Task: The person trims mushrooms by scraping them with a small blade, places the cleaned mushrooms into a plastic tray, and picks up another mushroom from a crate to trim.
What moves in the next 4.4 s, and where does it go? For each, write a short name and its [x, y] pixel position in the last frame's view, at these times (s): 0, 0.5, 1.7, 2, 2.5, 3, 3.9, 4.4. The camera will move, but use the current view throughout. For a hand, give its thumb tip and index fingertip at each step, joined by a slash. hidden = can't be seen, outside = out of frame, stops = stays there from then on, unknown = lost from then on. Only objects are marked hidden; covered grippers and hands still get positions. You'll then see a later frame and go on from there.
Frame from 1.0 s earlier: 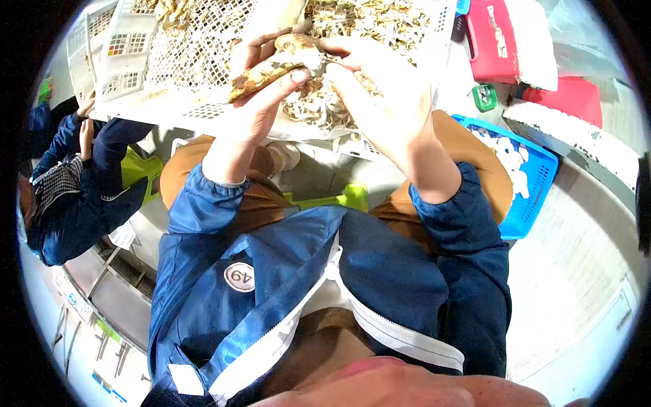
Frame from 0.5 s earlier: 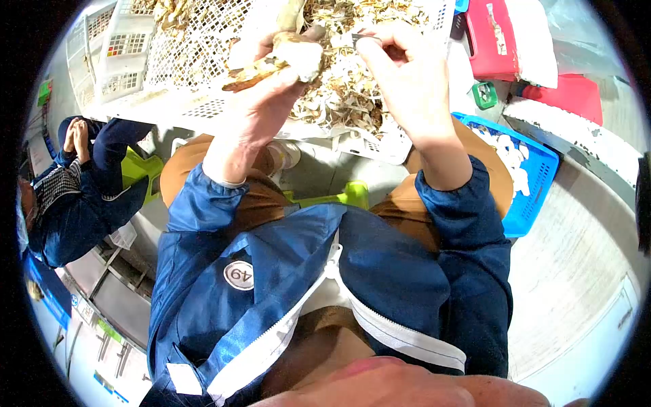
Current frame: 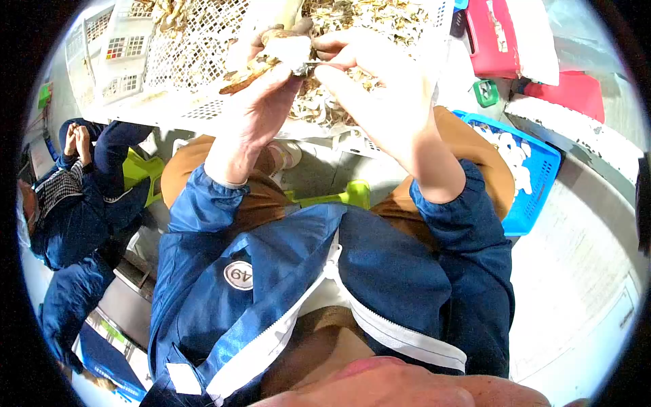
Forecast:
brown and white mushroom: [275, 60] [286, 68] [308, 80] [313, 82] [301, 86] [284, 71] [281, 74] [286, 77]
small metal blade: [313, 63] [328, 49] [311, 70] [314, 69] [346, 58] [326, 64] stops
left hand: [281, 67]/[280, 29] [287, 75]/[294, 39] [312, 89]/[304, 49] [312, 86]/[307, 51] [315, 101]/[313, 60] [300, 84]/[303, 38] [289, 86]/[285, 32] [301, 89]/[300, 37]
right hand: [326, 75]/[334, 70] [338, 58]/[340, 53] [326, 79]/[330, 66] [328, 77]/[327, 61] [350, 64]/[360, 68] [331, 74]/[342, 67] [346, 59]/[356, 53] [338, 75]/[338, 64]

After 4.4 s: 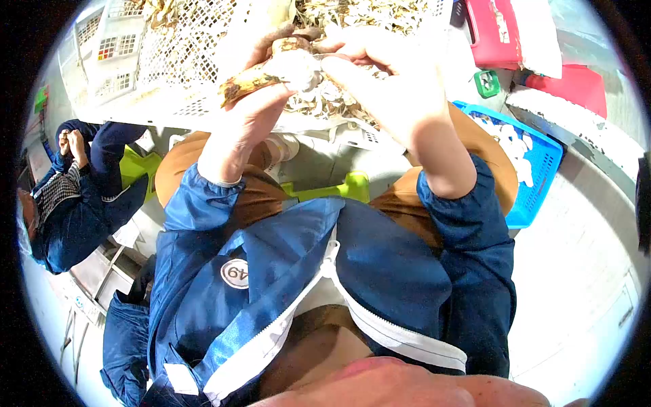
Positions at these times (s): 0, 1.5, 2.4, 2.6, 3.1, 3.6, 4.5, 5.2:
brown and white mushroom: [277, 71] [284, 70] [298, 88] [285, 74] [272, 71] [302, 80] [313, 93] [303, 96]
small metal blade: [319, 56] [316, 59] [309, 57] [329, 43] [334, 43] [329, 64] [330, 59] [329, 71]
left hand: [292, 83]/[290, 28] [306, 82]/[291, 33] [303, 83]/[300, 40] [308, 89]/[300, 44] [295, 82]/[289, 25] [313, 78]/[307, 35] [316, 95]/[317, 53] [318, 98]/[317, 53]
right hand: [331, 67]/[330, 55] [330, 69]/[343, 64] [321, 63]/[328, 59] [336, 49]/[342, 51] [345, 53]/[355, 50] [342, 71]/[350, 64] [341, 64]/[347, 64] [339, 73]/[342, 73]

